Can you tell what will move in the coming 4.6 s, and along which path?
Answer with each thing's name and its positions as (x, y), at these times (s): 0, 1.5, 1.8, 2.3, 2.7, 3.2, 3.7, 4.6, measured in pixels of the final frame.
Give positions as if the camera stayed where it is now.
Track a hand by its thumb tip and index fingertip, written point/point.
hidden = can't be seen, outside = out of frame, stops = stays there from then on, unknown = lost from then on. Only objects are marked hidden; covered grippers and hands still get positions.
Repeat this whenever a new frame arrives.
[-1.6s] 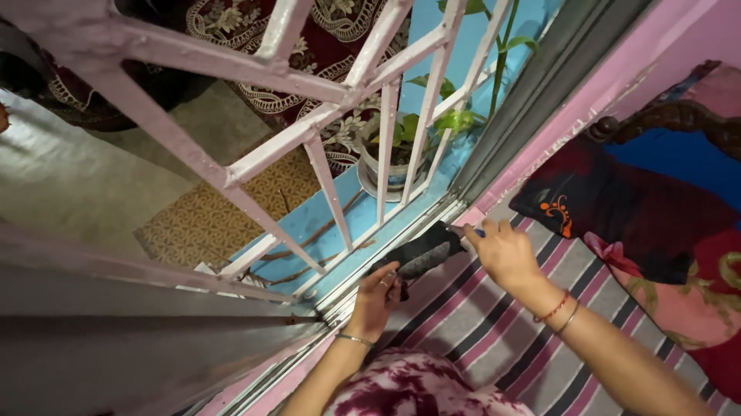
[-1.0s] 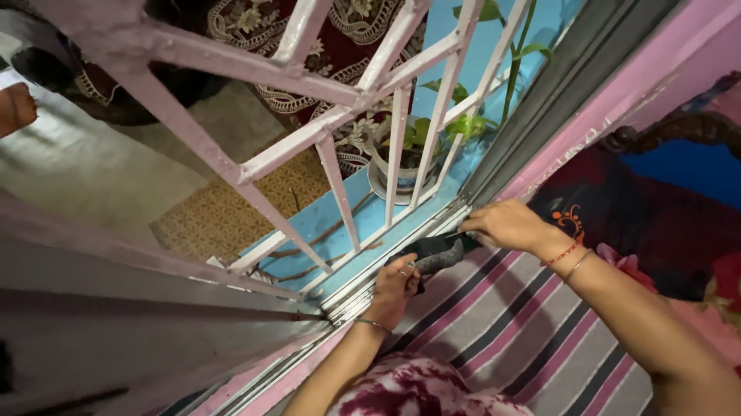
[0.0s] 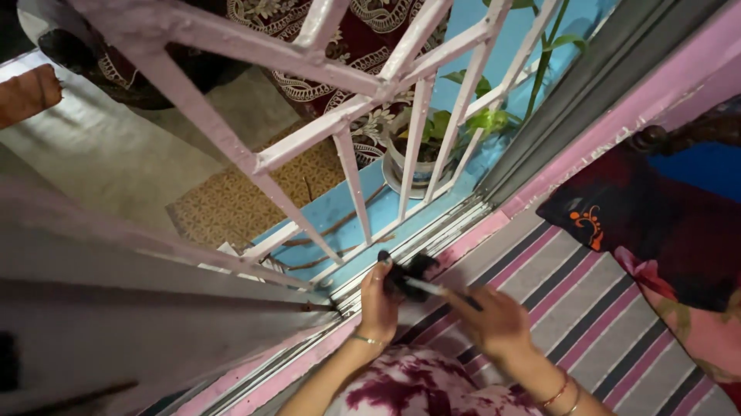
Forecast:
black and grey sock rag: (408, 277) (419, 262) (425, 259) (420, 280) (418, 256) (425, 250) (421, 257) (408, 265)
blue-handled knife: (447, 294) (469, 228) (473, 238) (470, 235) (463, 212) (476, 230) (458, 232) (440, 251)
left hand: (382, 265)/(391, 269) (384, 272)/(372, 270) (387, 264)/(391, 273) (395, 310)/(390, 316) (391, 309)/(390, 312) (398, 288)/(403, 276) (406, 278)/(408, 266) (401, 277)/(399, 270)
right hand: (462, 320)/(447, 294) (463, 241)/(462, 233) (472, 253)/(471, 247) (450, 253)/(454, 235) (458, 220)/(466, 204) (507, 235)/(478, 225) (475, 238)/(454, 235) (455, 255)/(435, 250)

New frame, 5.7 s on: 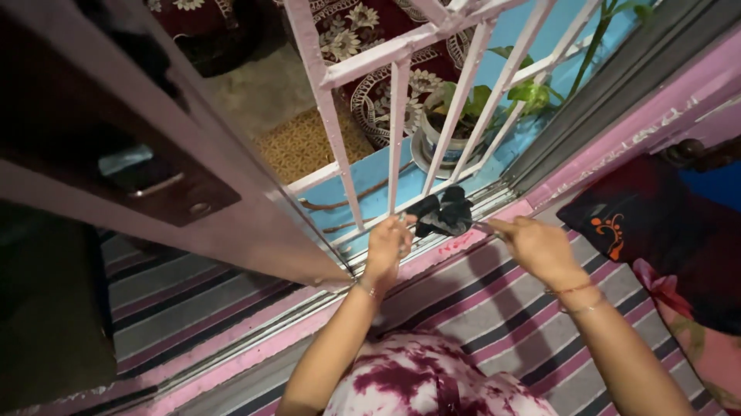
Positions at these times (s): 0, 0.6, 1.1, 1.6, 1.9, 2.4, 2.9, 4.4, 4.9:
black and grey sock rag: (442, 215) (430, 213) (505, 190) (457, 221) (440, 230) (424, 238) (414, 234) (419, 233) (439, 225)
blue-handled knife: (489, 229) (456, 203) (555, 186) (425, 233) (420, 236) (425, 255) (409, 255) (406, 247) (390, 252)
left hand: (404, 230)/(415, 222) (399, 288)/(397, 297) (393, 306)/(390, 317) (399, 325)/(403, 335) (392, 332)/(397, 341) (370, 319)/(374, 328) (354, 305)/(361, 315) (339, 295)/(350, 303) (342, 295)/(350, 302)
right hand: (506, 236)/(495, 222) (450, 213)/(457, 202) (522, 187)/(531, 178) (422, 234)/(413, 231) (433, 253)/(412, 231) (440, 258)/(405, 258) (425, 253)/(410, 250) (421, 253)/(415, 249) (449, 221)/(454, 212)

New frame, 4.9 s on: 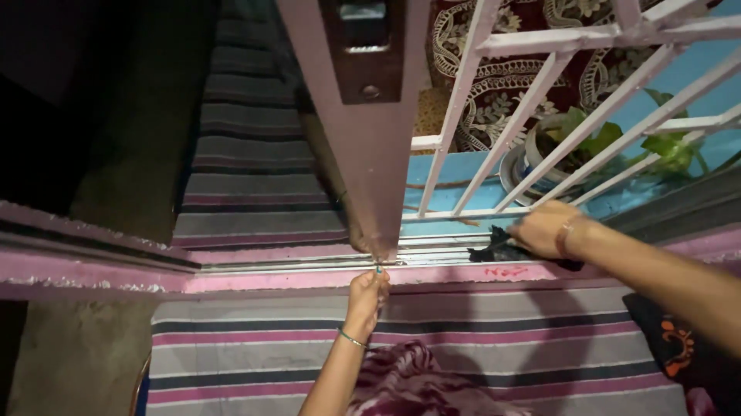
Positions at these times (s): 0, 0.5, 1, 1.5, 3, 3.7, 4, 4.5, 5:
black and grey sock rag: (505, 246) (462, 239) (545, 237) (475, 246) (525, 250) (546, 245) (462, 258) (513, 267) (565, 264)
blue-handled knife: (444, 250) (428, 248) (539, 254) hidden (516, 262) (546, 259) (537, 262) (522, 267) (623, 273)
left hand: (381, 270)/(386, 279) (381, 268)/(386, 279) (383, 272)/(390, 280) (380, 272)/(385, 280) (384, 273)/(389, 285) (380, 277)/(386, 286) (384, 278)/(389, 289) (381, 278)/(386, 291) (389, 283)/(392, 295)
right hand: (518, 246)/(526, 240) (440, 258)/(447, 259) (553, 261)/(549, 255) (482, 267)/(483, 264) (524, 267)/(530, 264) (558, 266)/(561, 263) (456, 272)/(458, 271) (535, 272)/(537, 273) (590, 270)/(597, 272)

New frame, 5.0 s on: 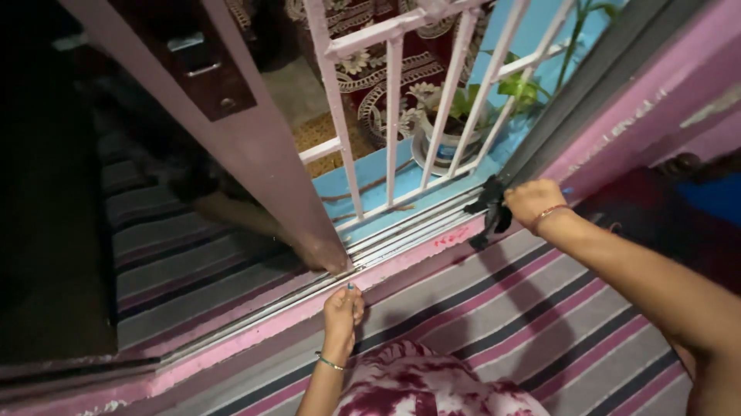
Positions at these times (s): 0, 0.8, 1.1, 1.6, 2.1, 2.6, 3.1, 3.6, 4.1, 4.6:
black and grey sock rag: (491, 208) (500, 222) (499, 223) (436, 247) (425, 238) (431, 246) (458, 231) (468, 227) (467, 225) (466, 215)
blue-handled knife: (535, 196) (518, 204) (537, 203) (495, 212) (475, 202) (461, 278) (524, 210) (507, 235) (498, 224) hidden
left hand: (351, 288)/(359, 298) (356, 298)/(363, 309) (376, 294)/(382, 305) (415, 253)/(416, 242) (408, 241)/(408, 246) (414, 244)/(414, 243) (440, 258)/(442, 247) (449, 243)/(448, 234) (443, 245)/(449, 226) (428, 245)/(437, 246)
right hand: (511, 204)/(517, 204) (513, 203)/(508, 197) (509, 207)/(511, 202) (471, 216)/(471, 207) (456, 209)/(459, 204) (435, 290)/(441, 281) (508, 215)/(519, 202) (519, 256)/(507, 234) (498, 225)/(503, 232) (484, 214)/(487, 210)

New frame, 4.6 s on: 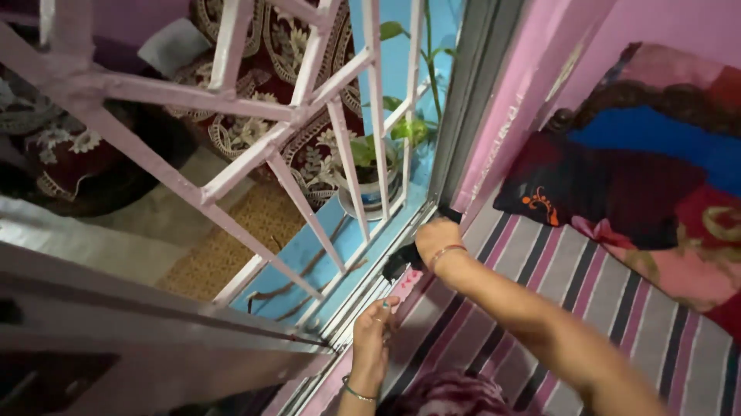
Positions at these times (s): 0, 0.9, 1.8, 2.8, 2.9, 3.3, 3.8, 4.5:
black and grey sock rag: (411, 251) (416, 248) (438, 223) (438, 180) (443, 166) (450, 163) (413, 238) (385, 266)
blue-handled knife: hidden hidden (454, 221) (458, 196) (459, 194) (461, 182) (437, 256) (442, 296)
left hand: (387, 306)/(396, 302) (376, 294)/(381, 283) (386, 280)/(395, 278) (373, 307)/(384, 306) (375, 304)/(385, 303) (381, 293)/(391, 292) (376, 222)/(386, 220) (352, 265)/(358, 261)
right hand: (426, 243)/(428, 237) (441, 238)/(444, 235) (453, 232)/(458, 214) (451, 181)/(452, 177) (453, 172)/(453, 165) (459, 180)/(459, 167) (436, 261)/(445, 256) (435, 308)/(444, 296)

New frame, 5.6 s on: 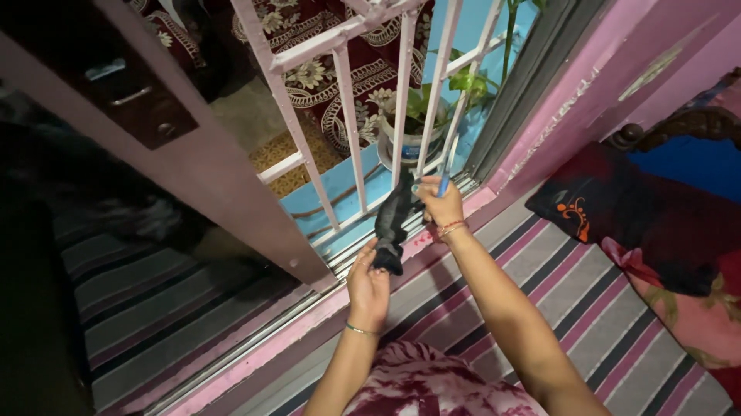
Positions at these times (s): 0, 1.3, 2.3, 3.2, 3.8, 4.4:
black and grey sock rag: (395, 222) (406, 208) (402, 190) stops
blue-handled knife: (446, 177) (431, 220) (437, 232) (446, 203) (443, 201) (453, 207)
left hand: (374, 253)/(377, 240) (397, 239)/(404, 232) (417, 179)/(429, 177) stops
right hand: (423, 191)/(428, 185) (435, 232)/(436, 212) (438, 229)/(439, 225) (450, 194)/(451, 196) (448, 194)/(450, 195) (449, 213)/(454, 203)

